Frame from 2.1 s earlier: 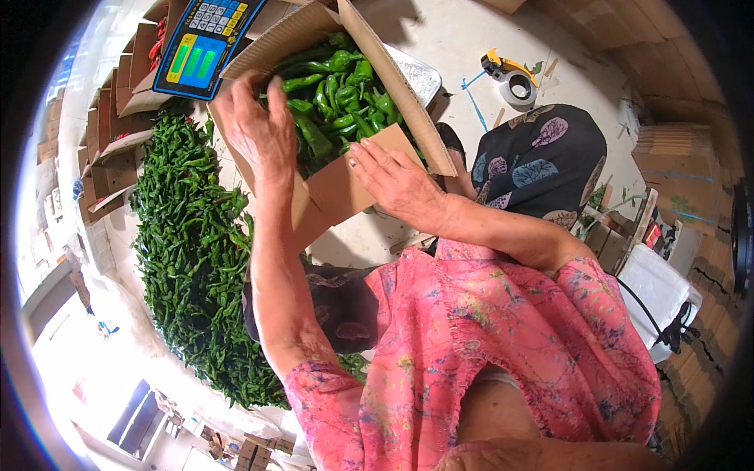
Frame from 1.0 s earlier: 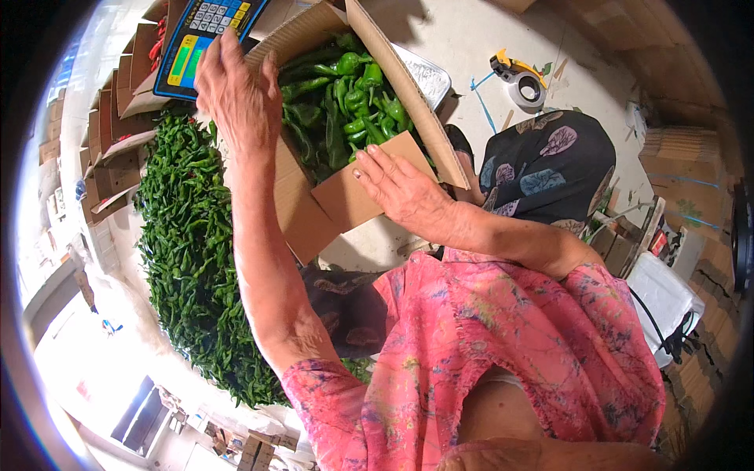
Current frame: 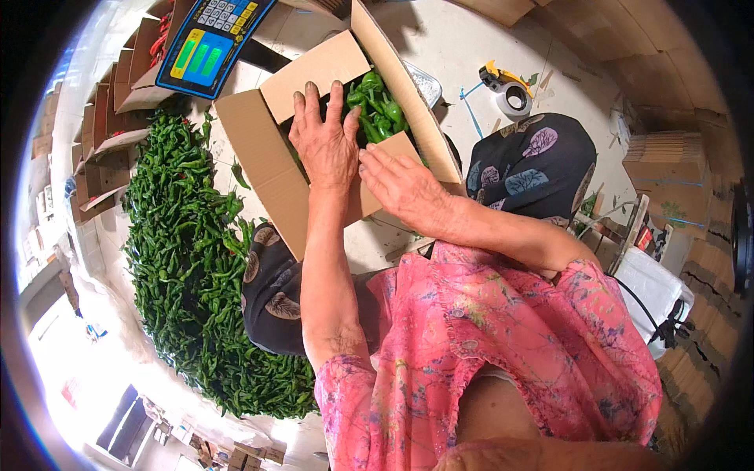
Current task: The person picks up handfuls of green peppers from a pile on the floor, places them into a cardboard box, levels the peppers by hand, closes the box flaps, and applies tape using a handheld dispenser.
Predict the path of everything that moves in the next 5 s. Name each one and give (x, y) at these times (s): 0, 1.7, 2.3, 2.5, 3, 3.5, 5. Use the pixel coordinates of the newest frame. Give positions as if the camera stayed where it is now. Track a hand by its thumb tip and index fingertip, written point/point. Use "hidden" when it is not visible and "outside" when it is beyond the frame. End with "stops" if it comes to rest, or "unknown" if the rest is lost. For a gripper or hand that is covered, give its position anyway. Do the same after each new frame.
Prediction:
left hand: (353, 110)/(337, 84) (357, 111)/(346, 82) (349, 130)/(338, 88) (354, 140)/(371, 97) (370, 130)/(382, 96) (367, 132)/(379, 108) (347, 102)/(320, 79)
right hand: (382, 195)/(369, 169) (399, 93)/(413, 75) (407, 107)/(399, 91) (409, 111)/(404, 91) (415, 114)/(412, 98) (412, 110)/(408, 97) (415, 58)/(415, 47)

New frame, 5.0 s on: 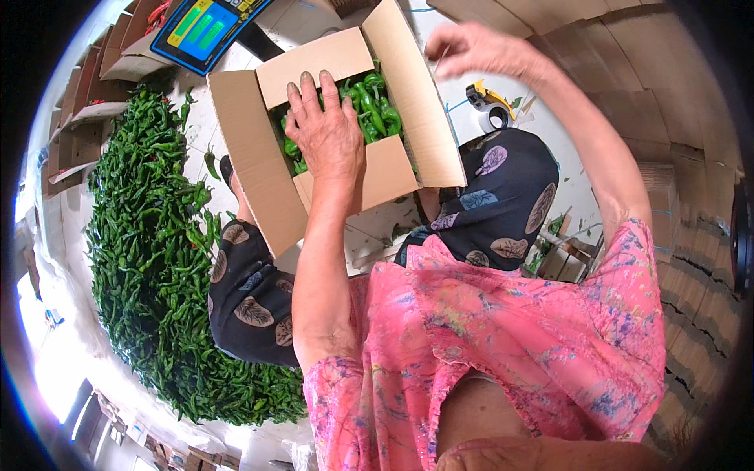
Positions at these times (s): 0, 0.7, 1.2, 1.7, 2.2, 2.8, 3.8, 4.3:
cardboard box of green peppers: (342, 120) (323, 137) (334, 134) (340, 142) (341, 143) (351, 140) (339, 123) (339, 123)
yellow tape dispenser: (491, 105) (491, 105) (491, 105) (491, 105) (491, 105) (491, 105) (487, 99) (527, 38)
left hand: (349, 100)/(327, 73) (224, 141)/(208, 122) (297, 80)/(269, 53) (327, 76)/(300, 46) (319, 72)/(299, 48) (319, 69)/(302, 49) (344, 59)/(321, 19) (453, 78)/(462, 20)
right hand: (428, 70)/(428, 59) (353, 124)/(330, 58) (357, 121)/(330, 37) (349, 116)/(327, 41) (348, 121)/(325, 39) (348, 114)/(331, 46) (487, 113)/(501, 112) (502, 90)/(497, 29)

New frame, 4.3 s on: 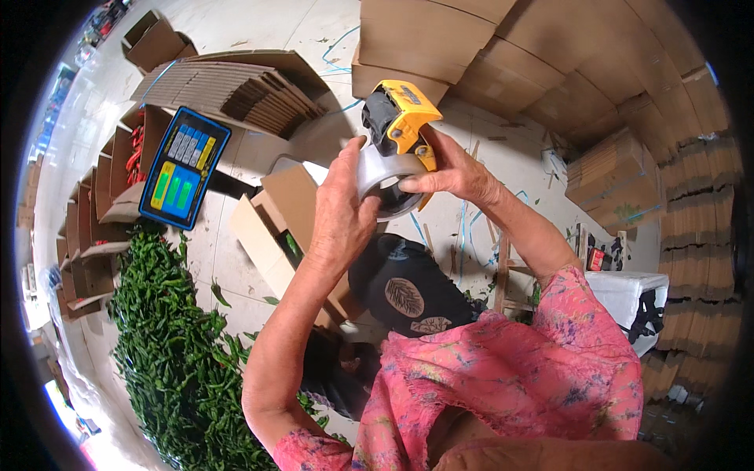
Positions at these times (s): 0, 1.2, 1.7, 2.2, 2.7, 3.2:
cardboard box of green peppers: (299, 243) (299, 243) (299, 243) (312, 248) (324, 240) (283, 256)
yellow tape dispenser: (396, 144) (295, 251) (304, 249) (313, 244) (312, 240) (313, 250)
left hand: (368, 193)/(356, 138) (233, 292)/(245, 293) (269, 265)/(276, 272) (286, 257)/(292, 264) (293, 257)/(300, 263) (254, 235)/(246, 225)
right hand: (404, 190)/(388, 129) (336, 240)/(296, 220) stops

